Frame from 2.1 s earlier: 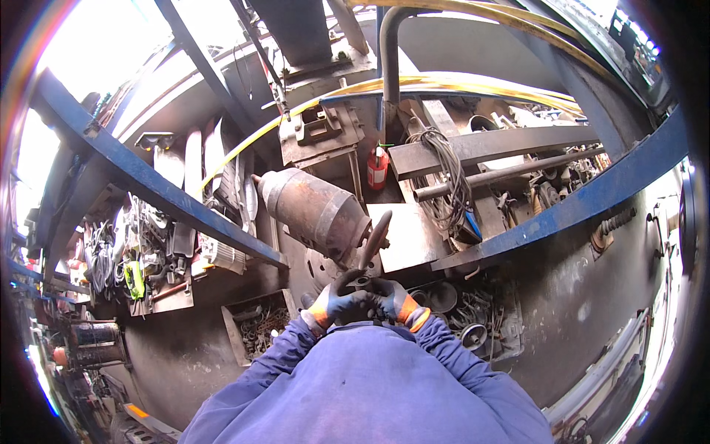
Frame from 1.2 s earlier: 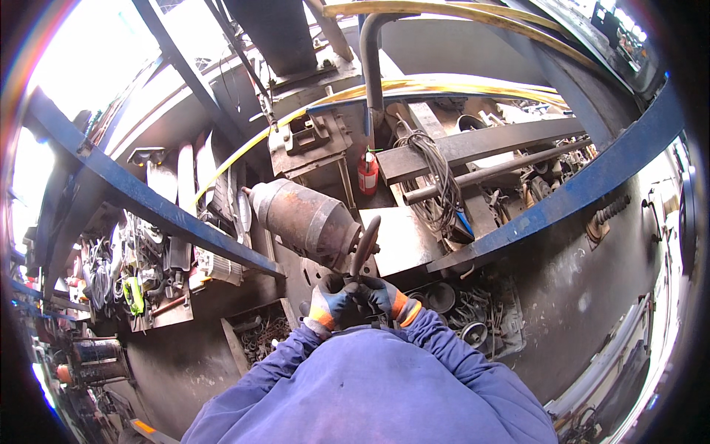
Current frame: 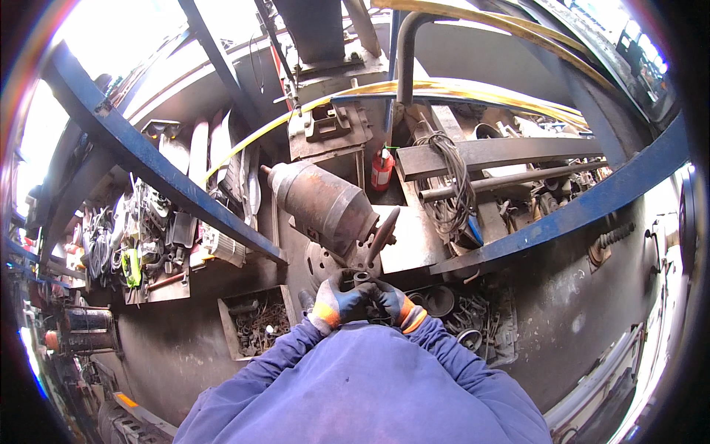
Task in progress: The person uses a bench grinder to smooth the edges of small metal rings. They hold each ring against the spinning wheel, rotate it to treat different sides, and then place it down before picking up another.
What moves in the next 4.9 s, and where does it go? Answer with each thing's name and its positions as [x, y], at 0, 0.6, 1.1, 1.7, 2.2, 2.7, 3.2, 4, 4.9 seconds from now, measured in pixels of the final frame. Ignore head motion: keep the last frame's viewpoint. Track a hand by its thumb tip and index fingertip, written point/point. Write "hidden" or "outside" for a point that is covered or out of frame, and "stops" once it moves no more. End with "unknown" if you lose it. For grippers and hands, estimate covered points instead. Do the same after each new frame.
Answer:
dark metal ring (short bushing): [362, 279] [362, 271] [367, 284] [367, 274] [364, 272] [364, 284] [370, 279] [373, 289] [363, 271]
left hand: [370, 288]/[361, 275] [369, 275]/[362, 265] [373, 294]/[363, 277] [374, 283]/[362, 269] [372, 280]/[359, 268] [368, 297]/[359, 275] [373, 289]/[366, 270] [369, 296]/[365, 281] [356, 280]/[362, 269]
right hand: [367, 296]/[356, 281] [363, 297]/[356, 278] [372, 293]/[360, 279] [375, 280]/[360, 278] [368, 282]/[357, 276] [366, 292]/[353, 280] [373, 286]/[361, 278] [371, 298]/[373, 282] [360, 283]/[362, 271]

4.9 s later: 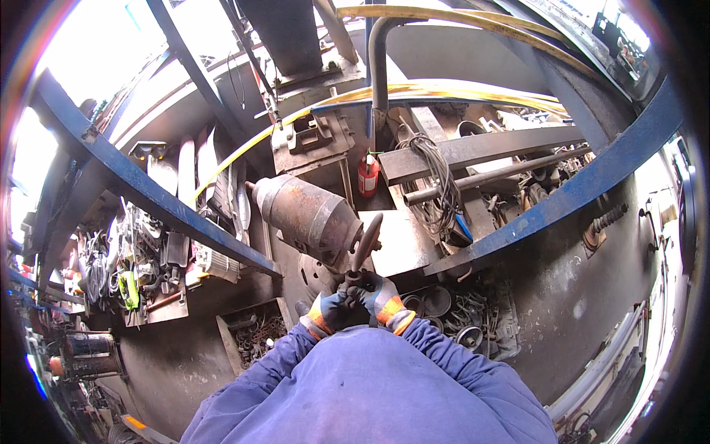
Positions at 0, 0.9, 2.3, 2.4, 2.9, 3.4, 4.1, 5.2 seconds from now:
left hand: [346, 288]/[352, 277] [347, 290]/[355, 277] [354, 280]/[368, 281] [350, 280]/[365, 280] [344, 277]/[366, 288] [344, 274]/[368, 288] [344, 273]/[366, 284] [354, 282]/[372, 285]
right hand: [351, 291]/[353, 279] [350, 284]/[348, 278] [353, 289]/[356, 275] [350, 288]/[354, 276] [350, 287]/[354, 276] [351, 285]/[356, 275] [351, 284]/[355, 275] [357, 295]/[370, 282]

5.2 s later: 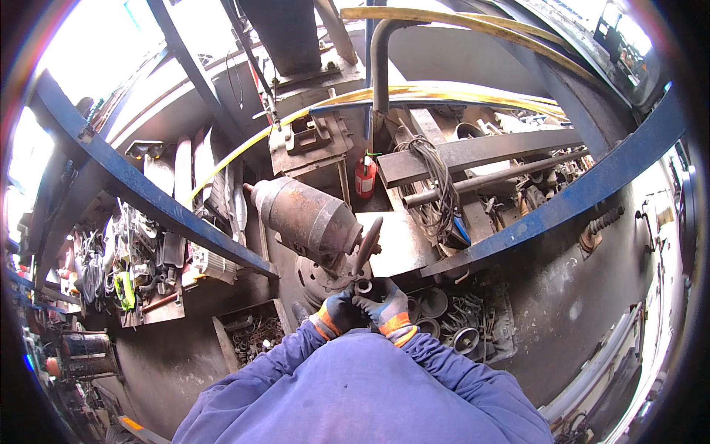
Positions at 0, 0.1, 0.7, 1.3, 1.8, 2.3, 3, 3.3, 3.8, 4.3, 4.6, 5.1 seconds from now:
left hand: [352, 284]/[371, 287] [353, 283]/[370, 286] [342, 282]/[357, 280] [352, 286]/[365, 283] [359, 287]/[370, 283] [353, 275]/[368, 277] [348, 292]/[355, 289] [354, 275]/[370, 276] [346, 282]/[363, 286] [344, 282]/[359, 277] [337, 282]/[355, 278] [338, 289]/[354, 284]
right hand: [356, 297]/[369, 284] [355, 298]/[367, 283] [346, 285]/[350, 275] [350, 285]/[359, 277] [353, 290]/[364, 277] [355, 286]/[364, 275] [345, 283]/[353, 274] [353, 286]/[363, 278] [351, 296]/[362, 281] [354, 285]/[358, 275] [352, 287]/[356, 277] [352, 294]/[361, 279]

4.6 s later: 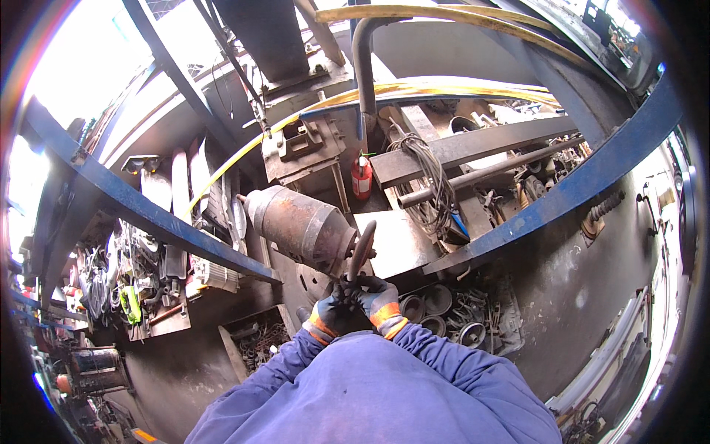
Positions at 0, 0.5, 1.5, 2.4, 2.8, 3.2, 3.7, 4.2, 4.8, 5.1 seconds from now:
left hand: [335, 287]/[353, 282] [337, 294]/[352, 288] [335, 289]/[351, 283] [339, 300]/[355, 298] [346, 290]/[360, 292] [341, 289]/[356, 285] [335, 302]/[352, 296] [346, 296]/[359, 299] [352, 304]/[358, 296] [354, 315]/[353, 294]
right hand: [351, 291]/[355, 280] [350, 299]/[359, 283] [349, 289]/[352, 280] [356, 305]/[365, 288] [356, 298]/[361, 287] [354, 294]/[360, 285] [349, 311]/[356, 292] [351, 300]/[364, 288] [344, 299]/[357, 287] [346, 314]/[357, 293]

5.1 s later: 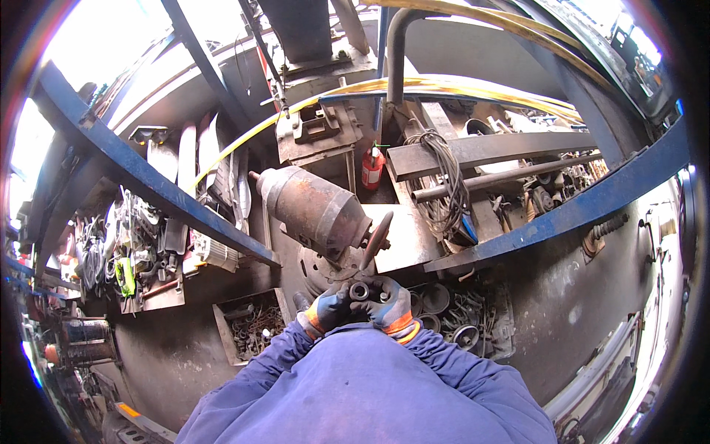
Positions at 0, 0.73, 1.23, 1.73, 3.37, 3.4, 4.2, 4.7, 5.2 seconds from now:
dark metal ring (short bushing): [358, 291] [354, 292] [344, 289] [353, 296] [281, 305] [281, 305] [293, 328] [261, 310] [275, 314]
shiny metal pin: hidden hidden hidden hidden hidden hidden hidden [327, 328] [301, 338]
left hand: [358, 306]/[359, 284] [354, 291]/[360, 285] [346, 290]/[346, 279] [352, 303]/[353, 287] [274, 291]/[290, 310] [274, 291]/[290, 312] [297, 311]/[297, 329] [256, 290]/[260, 313] [272, 296]/[276, 320]
right hand: [353, 304]/[365, 283] [366, 308]/[360, 292] [384, 289]/[382, 287] [390, 293]/[383, 294] [342, 325]/[342, 317] [341, 325]/[340, 320] [311, 349]/[304, 329] [321, 329]/[324, 318] [297, 345]/[301, 325]

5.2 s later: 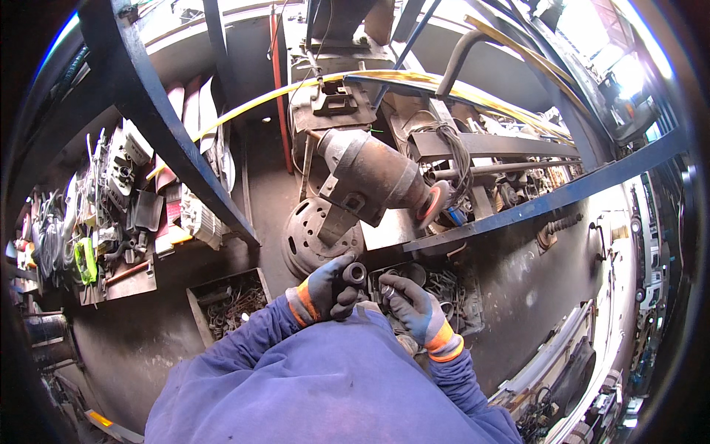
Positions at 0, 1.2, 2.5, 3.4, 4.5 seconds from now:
dark metal ring (short bushing): [355, 273] [358, 268] [384, 275] [404, 265] [403, 241]
shiny metal pin: [389, 292] [372, 280] [405, 283] hidden hidden
left hand: [348, 254]/[359, 279] [351, 247]/[365, 272] [394, 271]/[390, 275] [395, 260]/[395, 256] [389, 233]/[393, 240]
right hand: [391, 298]/[384, 280] [373, 284]/[375, 268] [401, 287]/[408, 277] [413, 268]/[413, 268] [416, 236]/[418, 236]

